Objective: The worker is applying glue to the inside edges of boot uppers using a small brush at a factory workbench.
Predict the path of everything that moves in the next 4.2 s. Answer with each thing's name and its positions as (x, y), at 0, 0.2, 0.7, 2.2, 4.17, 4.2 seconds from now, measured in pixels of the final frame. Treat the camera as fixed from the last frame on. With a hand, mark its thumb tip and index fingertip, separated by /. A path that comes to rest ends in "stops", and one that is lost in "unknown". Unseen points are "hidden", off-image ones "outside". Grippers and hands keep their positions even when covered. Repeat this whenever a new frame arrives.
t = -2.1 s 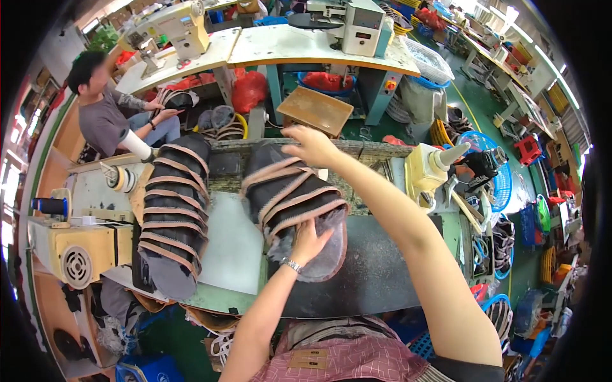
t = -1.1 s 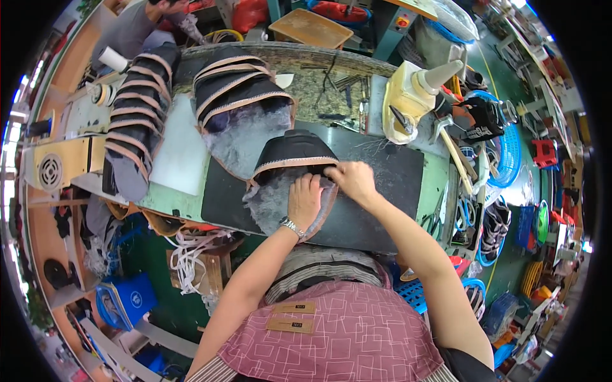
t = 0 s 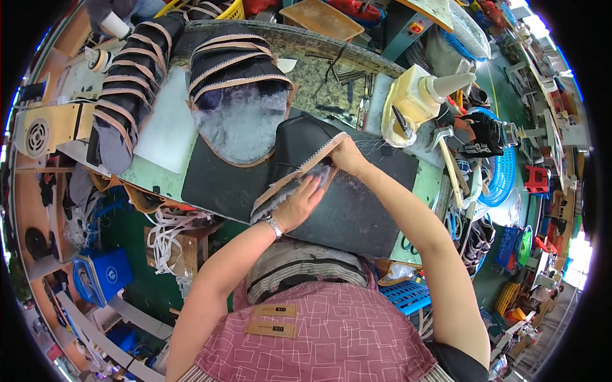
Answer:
black fur-lined boot upper: (296, 167) (295, 165) (283, 170) (284, 176) (296, 163) (296, 163)
small black glue brush: (401, 120) (401, 120) (398, 119) (354, 195) (304, 190) (300, 193)
left hand: (315, 202)/(322, 189) (322, 197)/(325, 177) (322, 187)/(315, 174) (314, 180)/(315, 166) (278, 184)/(275, 174) (277, 184)/(276, 176)
right hand: (325, 151)/(323, 146) (322, 158)/(316, 152) (393, 117)/(402, 115) (346, 195)/(355, 199) (301, 183)/(302, 186) (295, 188)/(297, 190)

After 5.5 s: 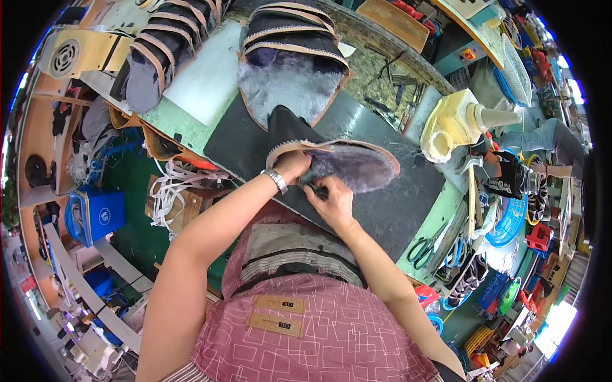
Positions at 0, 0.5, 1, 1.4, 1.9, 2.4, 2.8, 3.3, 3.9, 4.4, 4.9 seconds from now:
black fur-lined boot upper: (325, 158) (335, 156) (186, 115) (192, 85) stops
black fur-lined boot upper: (291, 81) (291, 81) (298, 104) (308, 148) (306, 146) (307, 142) (311, 141) (307, 147) (311, 156) (313, 155) (316, 153)
small black glue brush: (318, 189) (404, 92) hidden hidden hidden hidden hidden (456, 162) (411, 172) (400, 190) (377, 169)
left hand: (308, 156)/(307, 153) (305, 197)/(317, 179) (142, 83)/(151, 61) (341, 171)/(345, 155) (333, 176)/(338, 169) (334, 177)/(339, 170) (338, 176)/(347, 162) (346, 167)/(338, 160) (344, 155)/(339, 153) (341, 168)/(345, 159) (357, 142)/(353, 136)
right hand: (309, 188)/(320, 184) (379, 86)/(390, 82) (333, 69)/(330, 63) (361, 132)/(358, 120) (359, 161)/(366, 153) (349, 165)/(351, 160) (357, 152)/(356, 142) (457, 165)/(456, 159) (428, 166)/(419, 169) (404, 183)/(402, 188) (369, 168)/(378, 166)

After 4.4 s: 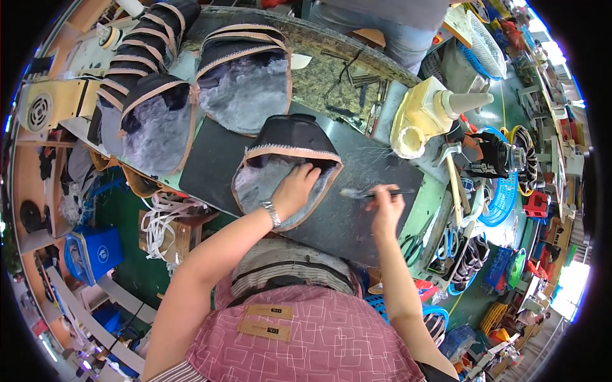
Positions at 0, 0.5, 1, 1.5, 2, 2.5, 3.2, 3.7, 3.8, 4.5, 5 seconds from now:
black fur-lined boot upper: (285, 172) (288, 169) (287, 165) (310, 172) (295, 183) (300, 167) (282, 186) (280, 185) (279, 186) (282, 180) (297, 166)
small black glue brush: (375, 194) (346, 177) (404, 176) (320, 184) (311, 196) (335, 206) (288, 222) (285, 222) (285, 221) (291, 217) (299, 199)
left hand: (312, 181)/(315, 171) (326, 152)/(322, 146) (315, 193)/(319, 178) (277, 143)/(280, 119) (280, 219)/(282, 196) (289, 200)/(285, 200) (259, 199)/(262, 182) (253, 201)/(257, 185) (251, 198)/(255, 184) (252, 187)/(261, 176) (261, 173)/(266, 165)
right hand: (377, 186)/(376, 191) (338, 177)/(347, 175) (403, 173)/(406, 174) (322, 174)/(319, 177) (313, 184)/(314, 189) (337, 193)/(339, 200) (282, 214)/(287, 215) (280, 212)/(279, 208) (280, 212)/(279, 206) (288, 198)/(287, 200) (297, 182)/(297, 190)

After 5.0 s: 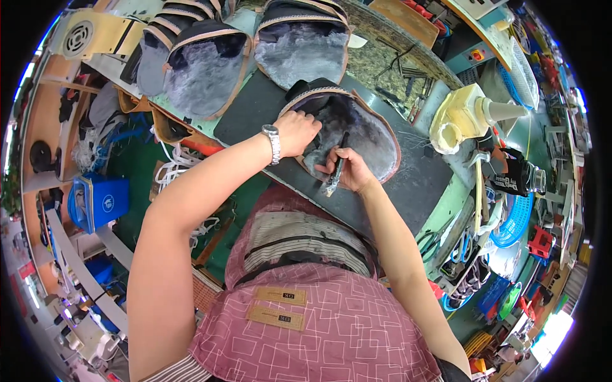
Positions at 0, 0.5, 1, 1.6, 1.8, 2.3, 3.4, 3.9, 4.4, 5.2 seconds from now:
black fur-lined boot upper: (342, 134) (334, 142) (329, 146) (341, 137) (327, 140) (342, 136) hidden (157, 73) (152, 79) (149, 66)
black fur-lined boot upper: (301, 51) (301, 51) (301, 51) (301, 51) (301, 51) (301, 51) hidden (303, 60) (314, 107) (317, 132)
small black glue brush: (337, 167) (318, 175) (428, 176) (460, 170) (389, 175) (360, 180) hidden hidden hidden hidden
left hand: (303, 134)/(309, 128) (313, 148)/(311, 139) (302, 159)/(306, 153) (319, 155)/(324, 144) (313, 150)/(304, 144) (323, 148)/(322, 139) (154, 55)/(165, 34) (140, 57)/(138, 38) (142, 67)/(152, 64) (165, 64)/(149, 63)
right hand: (338, 150)/(336, 158) (316, 165)/(316, 167) (426, 174)/(425, 171) (473, 166)/(468, 166) (387, 175)/(391, 170) (352, 180)/(360, 181) (326, 31)/(321, 19) (329, 40)/(321, 23) (347, 69)/(350, 70) (351, 106)/(359, 101)

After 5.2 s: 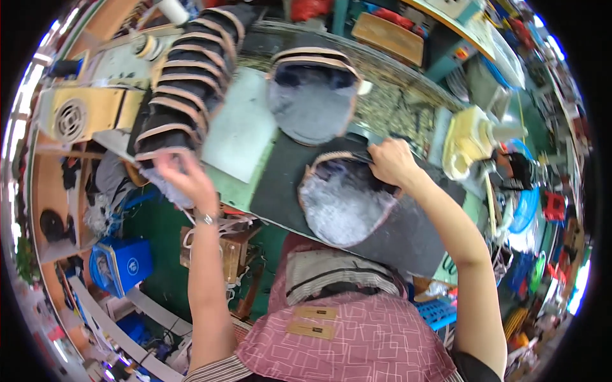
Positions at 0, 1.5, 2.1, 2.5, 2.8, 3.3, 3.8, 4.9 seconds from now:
long stack of black boot uppers: (196, 86) (196, 86) (202, 87) (203, 83) (209, 90) (192, 88) stops
black fur-lined boot upper: (167, 155) (179, 171) (164, 153) (162, 146) (174, 142) (213, 159) (234, 126) (221, 114)
black fur-lined boot upper: (346, 193) (344, 201) (344, 201) (344, 201) (344, 201) (344, 201) (344, 201) (345, 177)
small black glue brush: hidden (467, 190) hidden hidden hidden hidden hidden (450, 163)
left hand: (186, 152)/(165, 151) (148, 169)/(159, 159) (151, 126)/(164, 124) (166, 122)/(173, 119) (178, 122)/(192, 112) (188, 219)/(205, 205) (217, 91)/(220, 105) (385, 197)/(391, 185)
right hand: (373, 163)/(380, 157) (466, 185)/(466, 175) (472, 147)/(488, 139) (243, 41)/(266, 18) (251, 44)/(260, 21) (183, 19)/(172, 6) (250, 45)/(241, 29) (417, 186)/(417, 179)

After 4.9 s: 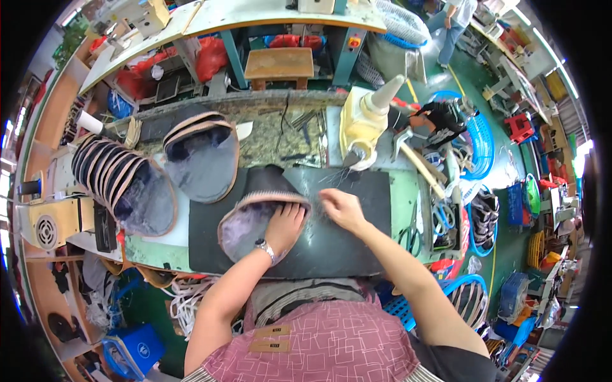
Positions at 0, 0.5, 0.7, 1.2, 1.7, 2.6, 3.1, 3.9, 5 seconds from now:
black fur-lined boot upper: (262, 215) (273, 223) (276, 215) (278, 218) (277, 228) (277, 205) (286, 205) (183, 214) (155, 197)
black fur-lined boot upper: (203, 162) (203, 162) (203, 162) (203, 162) (203, 162) (203, 162) (203, 162) (203, 162) (264, 214)
small black glue brush: (352, 159) (374, 164) (390, 181) (309, 208) (368, 199) (293, 230) (284, 239) hidden hidden
left hand: (301, 219)/(303, 207) (301, 206)/(301, 196) (303, 199)/(305, 193) (300, 192)/(298, 193) (278, 192)/(282, 172) (267, 235)/(269, 227) (266, 214)/(262, 209) (141, 196)/(142, 180) (299, 235)/(296, 221)
right hand: (326, 197)/(323, 190) (376, 169)/(379, 169) (398, 175)/(395, 180) (304, 215)/(309, 207) (375, 192)/(374, 194) (289, 218)/(291, 223) (274, 240)/(282, 235) (270, 134)/(276, 129) (307, 206)/(299, 198)

